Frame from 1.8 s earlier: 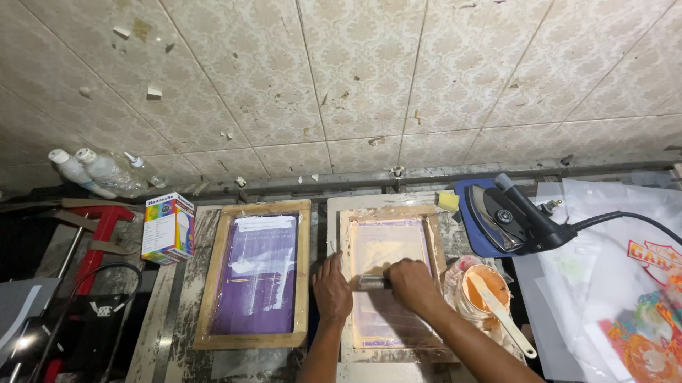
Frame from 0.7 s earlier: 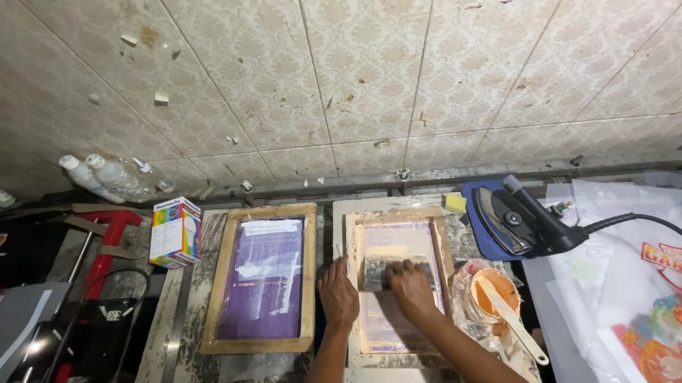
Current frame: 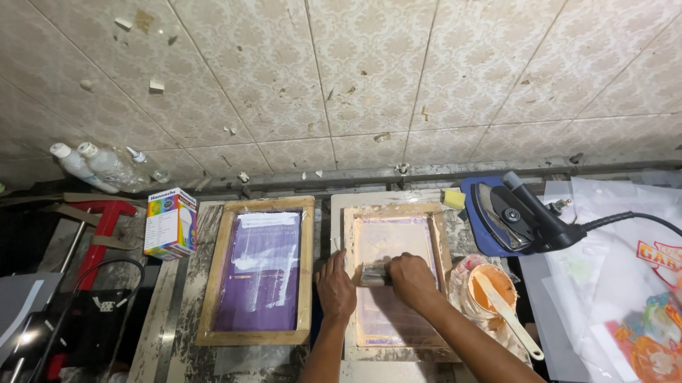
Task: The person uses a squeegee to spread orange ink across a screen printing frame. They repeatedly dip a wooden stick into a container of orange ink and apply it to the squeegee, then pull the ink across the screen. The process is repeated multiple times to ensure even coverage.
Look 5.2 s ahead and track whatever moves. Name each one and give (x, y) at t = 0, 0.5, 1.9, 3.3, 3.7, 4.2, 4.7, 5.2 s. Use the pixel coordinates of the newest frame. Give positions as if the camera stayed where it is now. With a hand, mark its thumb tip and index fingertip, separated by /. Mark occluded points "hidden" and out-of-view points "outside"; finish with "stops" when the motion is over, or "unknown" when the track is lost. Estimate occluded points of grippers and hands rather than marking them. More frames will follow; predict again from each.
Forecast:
metal-handled squeegee: (388, 273) (394, 265) (391, 281) (395, 257) (391, 256) (391, 250) (392, 245) (388, 263)
right hand: (400, 274)/(400, 278) (400, 276)/(393, 266) (407, 277)/(405, 283) (402, 255)/(401, 260) (397, 260)/(399, 262) (393, 252)/(396, 260) (393, 246)/(397, 252) (393, 267)/(396, 268)

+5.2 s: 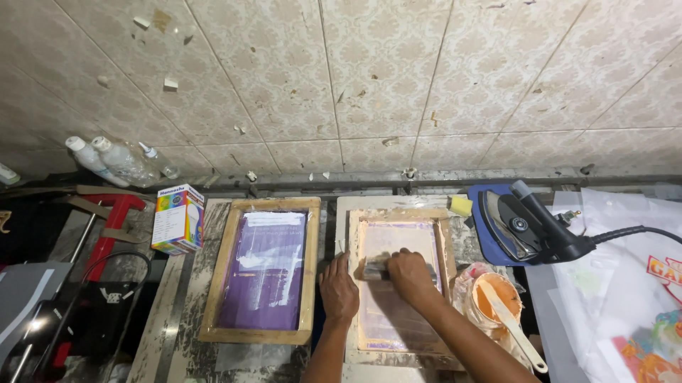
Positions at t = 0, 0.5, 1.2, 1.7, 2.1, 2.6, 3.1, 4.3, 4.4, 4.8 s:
metal-handled squeegee: (391, 267) (396, 253) (391, 253) (416, 278) (430, 272) (415, 260) (432, 297) (429, 237) (429, 232) (427, 242)
left hand: (345, 273)/(350, 252) (344, 273)/(349, 253) (345, 274)/(349, 253) (344, 272)/(349, 254) (344, 272)/(348, 254) (344, 273)/(348, 258) (364, 378)/(356, 340) (369, 345)/(356, 298) (364, 339)/(353, 299) (363, 355)/(350, 305)
right hand: (396, 271)/(398, 272) (402, 259)/(401, 260) (395, 255)/(397, 256) (421, 281)/(420, 268) (432, 271)/(433, 257) (418, 261)/(419, 245) (433, 289)/(438, 265) (427, 234)/(451, 199) (440, 229)/(441, 204) (425, 237)/(427, 212)

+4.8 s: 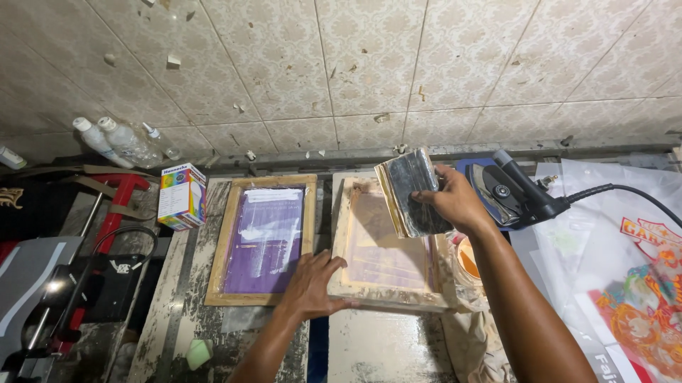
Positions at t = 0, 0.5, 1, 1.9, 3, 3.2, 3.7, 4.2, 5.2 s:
metal-handled squeegee: (413, 194) (409, 203) (389, 261) (415, 292) stops
orange ink tub in plastic wrap: (467, 261) (467, 261) (467, 261) (467, 261) (484, 249) (480, 252) (485, 250) (483, 255) (487, 241)
left hand: (358, 307)/(347, 266) (373, 327)/(358, 288) (370, 344)/(350, 278) (428, 274)/(416, 248) (461, 272)/(443, 247) (448, 262)/(442, 243) (434, 284)/(449, 280) (443, 288)/(445, 284) (440, 286)/(449, 282)
right hand: (414, 195)/(416, 174) (410, 206)/(410, 191) (400, 269)/(388, 267) (503, 343)/(499, 338) (506, 266)/(501, 255) (513, 282)/(510, 264) (513, 289)/(505, 277) (509, 292)/(497, 277) (496, 278)/(512, 267)

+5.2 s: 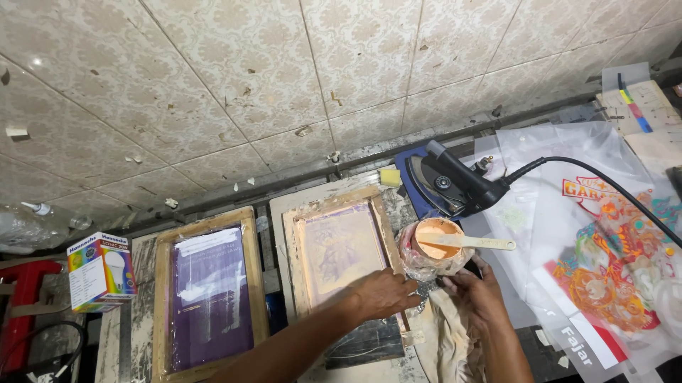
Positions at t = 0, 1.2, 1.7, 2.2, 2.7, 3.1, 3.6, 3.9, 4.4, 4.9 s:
metal-handled squeegee: (365, 342) (365, 342) (365, 342) (365, 342) (365, 342) (363, 345) (333, 324) (330, 276) (320, 251) (328, 270)
left hand: (401, 301)/(410, 293) (392, 304)/(406, 299) (395, 307)/(407, 300) (395, 308)/(405, 301) (387, 303)/(404, 293) (347, 281)/(347, 263) (296, 323)/(291, 311) (303, 341)/(297, 319) (303, 336)/(298, 317) (302, 336)/(298, 317)
right hand: (456, 276)/(470, 258) (450, 289)/(449, 281) (461, 268)/(456, 259) (467, 275)/(474, 262) (467, 292)/(472, 280) (393, 348)/(395, 312) (367, 321)/(344, 298) (361, 274)/(359, 267) (359, 244)/(349, 250) (358, 256)/(349, 258)

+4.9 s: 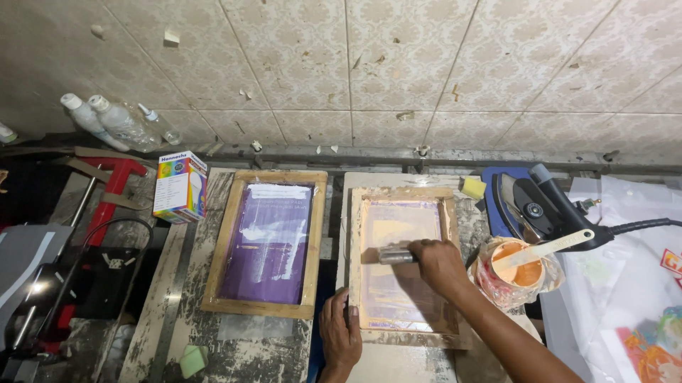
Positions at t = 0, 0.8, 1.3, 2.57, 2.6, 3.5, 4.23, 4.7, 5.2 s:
metal-handled squeegee: (404, 255) (404, 281) (403, 269) (409, 299) (411, 295) (406, 298) (404, 235) (409, 224) (435, 214)
right hand: (421, 252)/(412, 251) (424, 283)/(413, 285) (422, 265)/(414, 270) (420, 299)/(416, 296) (427, 295)/(419, 295) (416, 302)/(405, 294) (412, 241)/(406, 235) (411, 227)/(406, 216) (449, 231)/(441, 217)

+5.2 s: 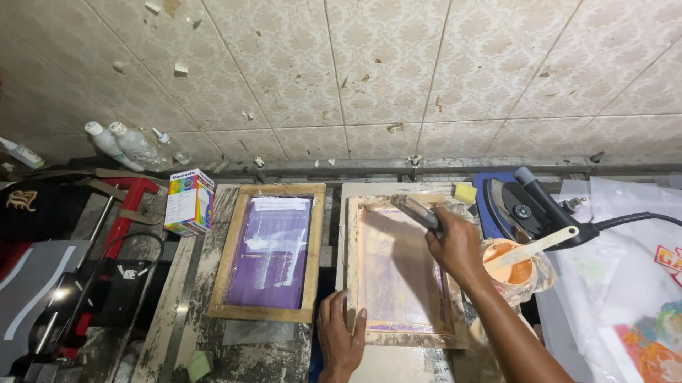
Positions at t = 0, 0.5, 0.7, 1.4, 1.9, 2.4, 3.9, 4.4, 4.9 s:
metal-handled squeegee: (420, 214) (400, 271) (385, 280) (383, 279) (386, 286) (382, 289) (377, 288) (375, 285) (368, 278)
pale spatula stick: (531, 248) (531, 248) (531, 248) (536, 254) (512, 271) (466, 265) (454, 301) (455, 325) (469, 333)
left hand: (361, 309)/(348, 291) (393, 279)/(397, 276) (368, 279)/(371, 273) (362, 262)/(361, 260) (369, 263)/(370, 259) (365, 264)/(369, 259) (362, 261)/(365, 258) (362, 258)/(359, 257) (351, 253)/(352, 251)
right hand: (439, 232)/(430, 219) (396, 292)/(400, 283) (445, 290)/(451, 271) (558, 250)/(549, 253) (551, 300)/(541, 290) (498, 283)/(497, 281) (489, 318)/(483, 318) (489, 341)/(495, 349) (500, 350)/(486, 348)

